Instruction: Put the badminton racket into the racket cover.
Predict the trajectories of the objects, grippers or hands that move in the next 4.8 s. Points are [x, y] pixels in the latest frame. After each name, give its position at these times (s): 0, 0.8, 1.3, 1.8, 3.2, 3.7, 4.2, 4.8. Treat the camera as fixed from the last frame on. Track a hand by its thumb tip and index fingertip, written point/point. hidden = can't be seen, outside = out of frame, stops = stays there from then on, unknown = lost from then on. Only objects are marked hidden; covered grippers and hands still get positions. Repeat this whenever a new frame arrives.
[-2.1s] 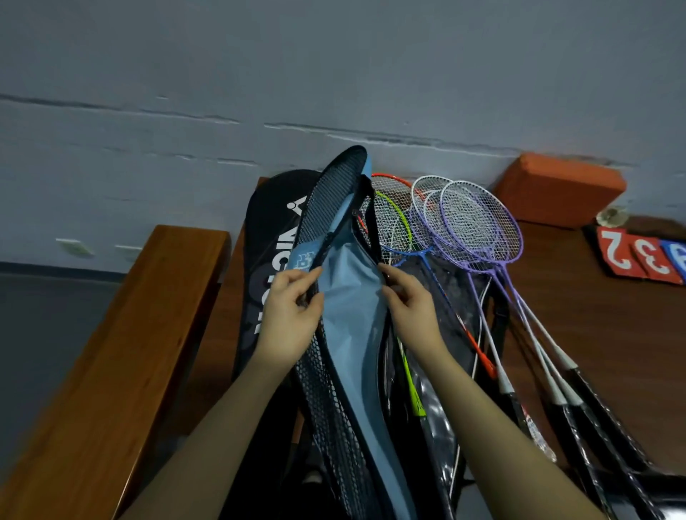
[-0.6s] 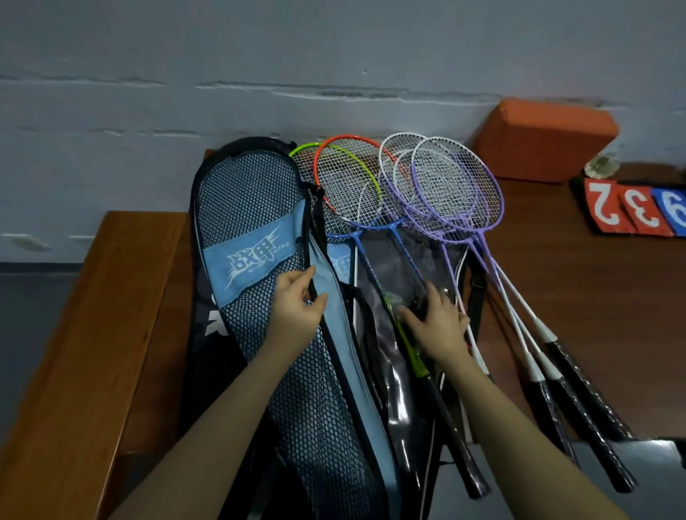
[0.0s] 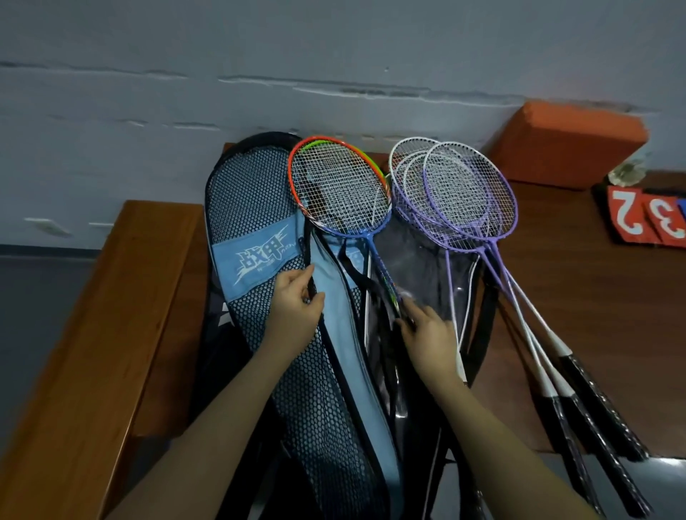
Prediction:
blue mesh racket cover: [300, 317] [294, 331] [296, 340] [327, 319] [338, 343] [342, 337] [340, 323] [337, 321]
pair of red and green badminton rackets: [379, 263] [374, 260] [410, 227] [460, 263] [446, 313] [488, 337] [485, 371] [475, 375]
left hand: [320, 288]/[308, 259] [303, 290]/[295, 257] [296, 287]/[287, 253] [333, 260]/[327, 229] [364, 304]/[357, 274] [375, 296]/[357, 264] [373, 275]/[355, 248] [382, 285]/[371, 251]
right hand: [402, 323]/[404, 295] [391, 322]/[386, 317] [417, 296]/[409, 289] [473, 336]/[471, 317] [450, 341]/[450, 354] [488, 370]/[488, 389] [493, 399]/[495, 419] [482, 406]/[471, 385]

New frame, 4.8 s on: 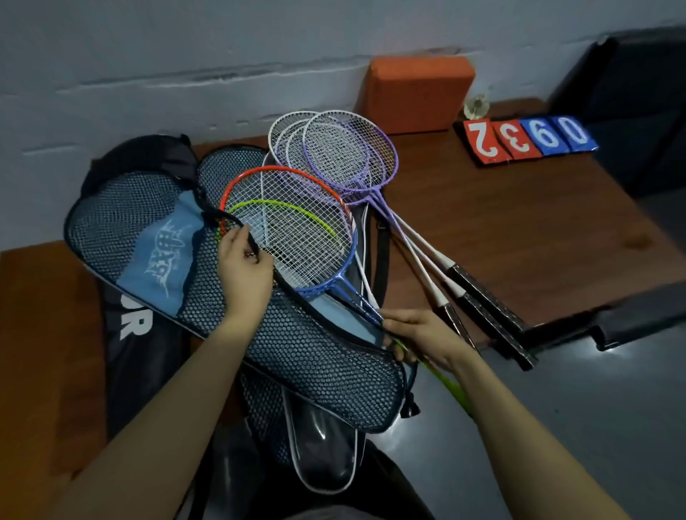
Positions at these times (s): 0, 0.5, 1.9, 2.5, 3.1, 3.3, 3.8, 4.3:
blue mesh racket cover: [230, 295] [226, 289] [211, 300] [172, 279] [184, 283] [185, 286] [200, 309] [199, 331]
pair of red and green badminton rackets: [363, 302] [358, 314] [299, 312] [236, 264] [243, 268] [244, 277] [259, 302] [246, 301]
left hand: [264, 249]/[246, 221] [255, 254]/[246, 215] [271, 315]/[251, 280] [206, 301]/[200, 268] [235, 312]/[217, 282] [270, 362]/[238, 328] [275, 418]/[263, 388] [282, 427]/[275, 398]
right hand: [383, 329]/[372, 316] [385, 340]/[375, 338] [323, 334]/[310, 317] [249, 284]/[247, 270] [288, 314]/[281, 292] [328, 363]/[318, 341] [385, 456]/[363, 388] [341, 433]/[329, 387]

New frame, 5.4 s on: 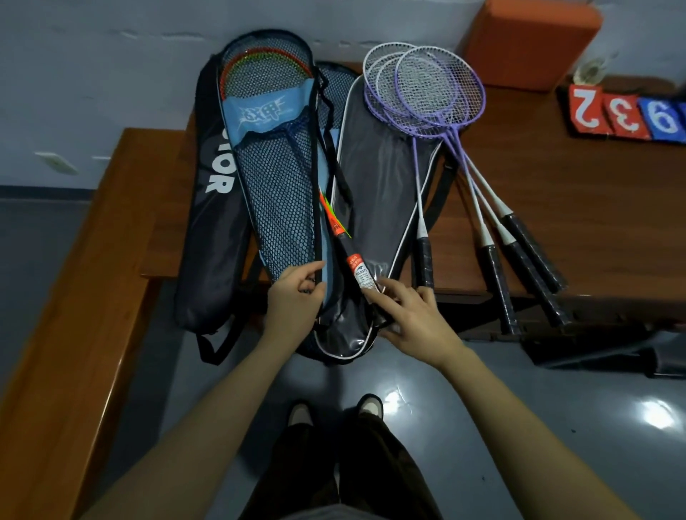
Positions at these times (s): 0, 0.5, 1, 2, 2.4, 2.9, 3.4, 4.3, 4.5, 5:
blue mesh racket cover: [279, 174] [278, 172] [274, 174] [268, 165] [284, 148] [304, 152] [331, 160] [302, 153] stops
pair of red and green badminton rackets: [307, 166] [297, 157] [281, 154] [270, 145] [283, 129] [302, 137] [332, 148] [312, 153] [311, 156] [308, 158]
left hand: [320, 281]/[322, 259] [328, 281]/[328, 257] [315, 257]/[305, 229] [299, 244]/[293, 220] [330, 231]/[324, 201] [356, 262]/[342, 238] [384, 240]/[379, 215] [317, 140]/[319, 124] [314, 141]/[317, 129] [325, 90]/[312, 85]
right hand: [379, 333]/[366, 285] [353, 296]/[353, 263] [324, 297]/[322, 267] [317, 280]/[336, 251] [350, 253]/[357, 238] [373, 252]/[374, 237] [417, 239]/[423, 234] [332, 147]/[342, 141] [335, 150]/[337, 143] [331, 138]/[329, 130]

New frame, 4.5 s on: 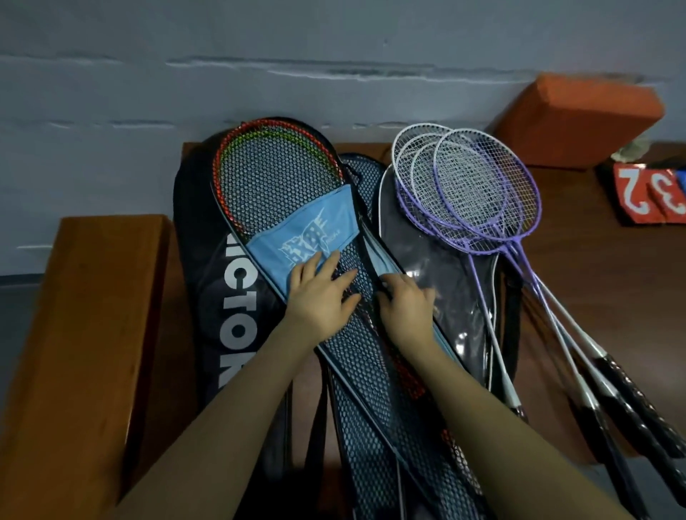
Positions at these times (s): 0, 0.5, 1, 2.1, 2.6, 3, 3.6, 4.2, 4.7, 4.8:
blue mesh racket cover: [338, 300] [372, 347] [400, 382] [393, 382] [390, 393] [388, 407] [387, 416] [395, 408] [397, 418] [392, 417]
pair of red and green badminton rackets: [352, 300] [378, 353] [401, 396] [399, 395] [400, 406] [402, 426] [405, 441] [410, 426] [415, 436] [410, 431]
left hand: [360, 290]/[356, 262] [396, 259]/[364, 234] [386, 301]/[372, 269] [370, 301]/[374, 278] [373, 316]/[379, 298] [385, 342]/[392, 322] [386, 355]/[391, 334] [381, 309]/[373, 264] [392, 302]/[384, 292] [386, 289]/[375, 283]
right hand: [382, 288]/[381, 274] [410, 324]/[403, 308] [433, 340]/[425, 322] [404, 286]/[394, 264] [397, 270]/[416, 248] [403, 282]/[394, 253] [389, 302]/[385, 286] [412, 310]/[402, 303] [420, 319]/[412, 316] [428, 332]/[420, 330]

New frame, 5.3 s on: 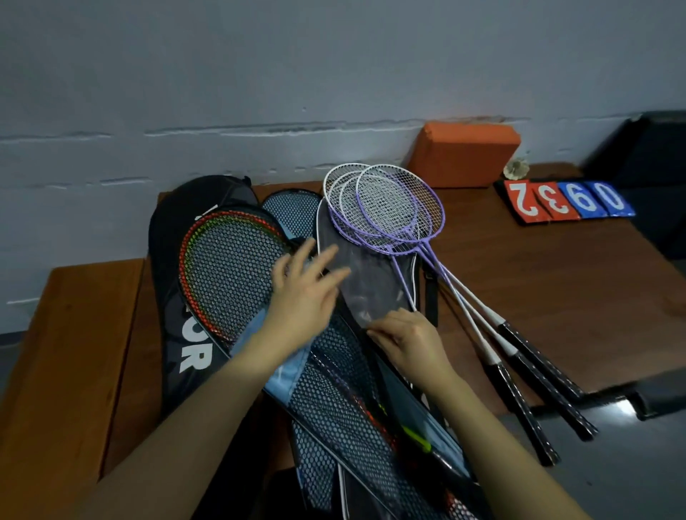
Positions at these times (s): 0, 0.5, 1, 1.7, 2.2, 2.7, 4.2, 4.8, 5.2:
blue mesh racket cover: [316, 365] [316, 356] [323, 359] [325, 358] [326, 351] [312, 327] [302, 360] [249, 370] [214, 361]
pair of red and green badminton rackets: [329, 372] [321, 362] [322, 357] [323, 352] [325, 344] [308, 317] [291, 347] [233, 332] [210, 329]
left hand: [332, 288]/[340, 270] [331, 294]/[331, 296] [364, 343]/[369, 332] [365, 326]/[362, 324] [427, 388]/[428, 378] [416, 338]/[413, 331] [311, 403]/[293, 371] [204, 393]/[194, 365] [156, 389]/[145, 359]
right hand: [369, 332]/[368, 331] [377, 344]/[373, 343] [395, 362]/[389, 364] [429, 383]/[424, 384] [446, 388]/[441, 388] [508, 396]/[502, 393] [362, 385]/[352, 352] [288, 380]/[279, 354] [228, 394]/[228, 363]

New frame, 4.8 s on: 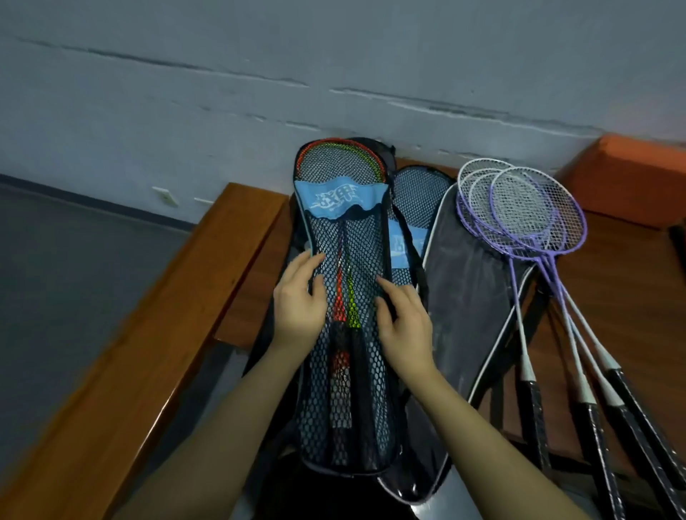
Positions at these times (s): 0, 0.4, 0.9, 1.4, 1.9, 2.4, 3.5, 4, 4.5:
blue mesh racket cover: [345, 289] [322, 275] [321, 276] [316, 275] [309, 267] stops
pair of red and green badminton rackets: [344, 255] [326, 250] [324, 257] [319, 254] stops
gray racket cover with white piping: [459, 322] [459, 322] [459, 322] [459, 322] [453, 322] [462, 320] [423, 311] [429, 310] [438, 307]
bunch of purple and white badminton rackets: [555, 289] [555, 289] [555, 289] [555, 289] [555, 289] [555, 289] [555, 289] [522, 287] [507, 284]
left hand: [318, 274]/[318, 252] [284, 264]/[283, 242] [284, 290]/[279, 265] [333, 294]/[333, 273] [444, 332]/[433, 307] [445, 284]/[445, 261] [419, 306]/[406, 283] [487, 318]/[472, 289] [501, 311]/[486, 291]
right hand: [379, 297]/[380, 275] [329, 291]/[336, 271] [333, 307]/[342, 285] [379, 320]/[383, 299] [490, 346]/[498, 331] [490, 332]/[507, 315] [469, 306]/[474, 290] [498, 297]/[532, 271] [511, 293]/[516, 261]

